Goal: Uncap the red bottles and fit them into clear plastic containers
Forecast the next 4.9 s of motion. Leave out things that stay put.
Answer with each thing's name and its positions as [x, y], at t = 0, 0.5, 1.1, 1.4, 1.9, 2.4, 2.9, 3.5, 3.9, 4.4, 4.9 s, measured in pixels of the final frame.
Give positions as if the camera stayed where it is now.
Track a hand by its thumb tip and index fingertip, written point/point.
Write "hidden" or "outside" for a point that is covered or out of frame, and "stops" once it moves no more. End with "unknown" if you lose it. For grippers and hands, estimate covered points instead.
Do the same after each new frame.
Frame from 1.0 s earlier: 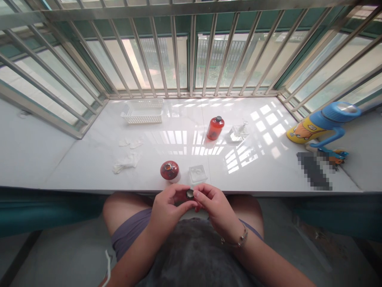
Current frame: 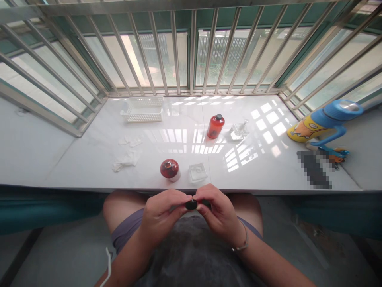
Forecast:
small black bottle cap: [191, 205] [190, 198] [190, 193] [190, 194] [189, 194] [180, 198] [134, 173] [131, 169] stops
left hand: [188, 207]/[191, 202] [192, 203]/[189, 197] [190, 192]/[189, 190] [191, 192]/[189, 192] [190, 200]/[192, 191] [182, 202]/[184, 196] [137, 175]/[136, 171] [137, 171]/[134, 166] [174, 183]/[162, 157] [176, 181]/[172, 159] [180, 181]/[168, 165]
right hand: [198, 208]/[194, 201] [196, 201]/[193, 198] [193, 196]/[191, 196] [193, 194]/[192, 199] [192, 192]/[194, 199] [185, 198]/[186, 201] [193, 194]/[190, 196] [199, 191]/[196, 192] [198, 183]/[207, 163] [195, 181]/[202, 161] [196, 182]/[203, 166]

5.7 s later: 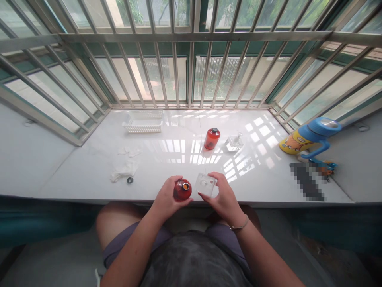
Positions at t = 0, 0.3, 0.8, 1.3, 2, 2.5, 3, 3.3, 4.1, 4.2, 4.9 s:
left hand: [190, 199]/[182, 178] [194, 202]/[188, 180] [194, 201]/[189, 180] [194, 202]/[190, 180] [193, 201]/[189, 179] stops
right hand: [202, 192]/[208, 175] [205, 193]/[208, 175] [206, 196]/[205, 177] [209, 196]/[203, 175] [207, 196]/[198, 173] [207, 195]/[197, 173] [206, 194]/[197, 173] [207, 194]/[197, 173] [209, 193]/[196, 172] [209, 192]/[196, 172] [210, 190]/[196, 173]

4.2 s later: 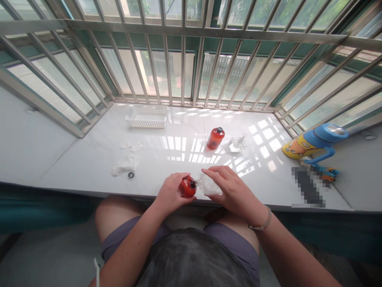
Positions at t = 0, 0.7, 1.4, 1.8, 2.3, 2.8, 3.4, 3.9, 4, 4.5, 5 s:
right hand: [212, 191]/[201, 171] [213, 189]/[201, 171] [214, 187]/[201, 172] [214, 185]/[201, 172] [215, 184]/[199, 173] [215, 184]/[198, 173] [213, 182]/[197, 173] [214, 182]/[197, 173] [214, 181]/[197, 173] [212, 181]/[196, 173] [210, 182]/[197, 174]

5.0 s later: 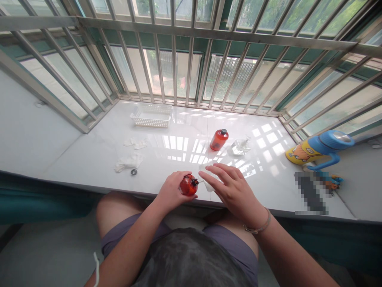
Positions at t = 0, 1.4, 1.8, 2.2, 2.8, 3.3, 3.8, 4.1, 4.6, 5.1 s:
left hand: [196, 197]/[191, 175] [196, 197]/[192, 174] [196, 196]/[191, 175] [196, 196]/[191, 174] [195, 196]/[191, 174] [197, 198]/[191, 174] [202, 196]/[193, 174] [204, 199]/[196, 175] stops
right hand: [213, 182]/[201, 174] [215, 181]/[198, 175] [214, 182]/[196, 176] [214, 181]/[196, 176] [212, 180]/[194, 175] [211, 183]/[196, 170] [210, 189]/[207, 168] [212, 191]/[207, 169] [215, 189]/[205, 170] [213, 188]/[201, 170]

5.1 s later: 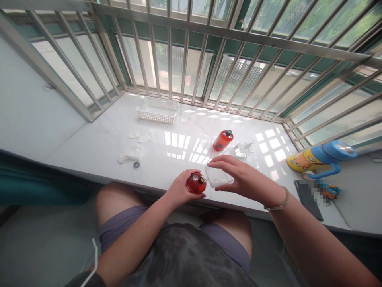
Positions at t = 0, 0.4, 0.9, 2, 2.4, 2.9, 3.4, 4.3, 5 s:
clear square plastic bottle: [219, 176] [219, 175] [219, 176] [218, 175] [216, 176] [214, 177] [213, 178] [211, 179] [216, 176]
right hand: [217, 186]/[207, 167] [217, 185]/[206, 167] [218, 184]/[206, 167] [220, 183]/[204, 167] [220, 183]/[203, 169] [219, 183]/[201, 170] [218, 184]/[201, 171] [218, 177]/[197, 173] [215, 186]/[212, 163]

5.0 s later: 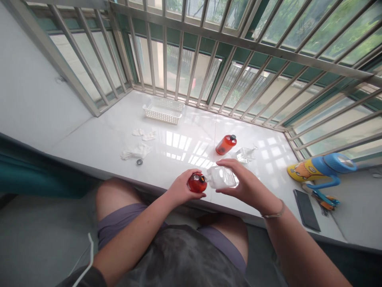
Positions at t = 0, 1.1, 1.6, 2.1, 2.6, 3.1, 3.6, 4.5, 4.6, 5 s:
small black bottle cap: [140, 162] [140, 162] [140, 162] [139, 161] [178, 171] [200, 182] [209, 181] [210, 179] stops
red bottle: [197, 183] [197, 169] [191, 162] [191, 162] [191, 162] [191, 162] [191, 162] [197, 178] [198, 179] [199, 181]
clear square plastic bottle: [222, 178] [233, 184] [234, 180] stops
left hand: [205, 197]/[201, 173] [204, 180]/[195, 159] [174, 167]/[166, 152] [141, 162]/[138, 156] [181, 172]/[174, 162] [202, 184]/[195, 173] [192, 169]/[180, 151] [199, 186]/[202, 168] [200, 187]/[203, 169] [200, 189]/[204, 170]
right hand: [218, 188]/[217, 165] [227, 188]/[236, 176] [237, 188]/[252, 177] [240, 189]/[251, 178] [210, 194]/[214, 184] [199, 188]/[203, 179] [205, 185]/[209, 179] [209, 183]/[212, 177] stops

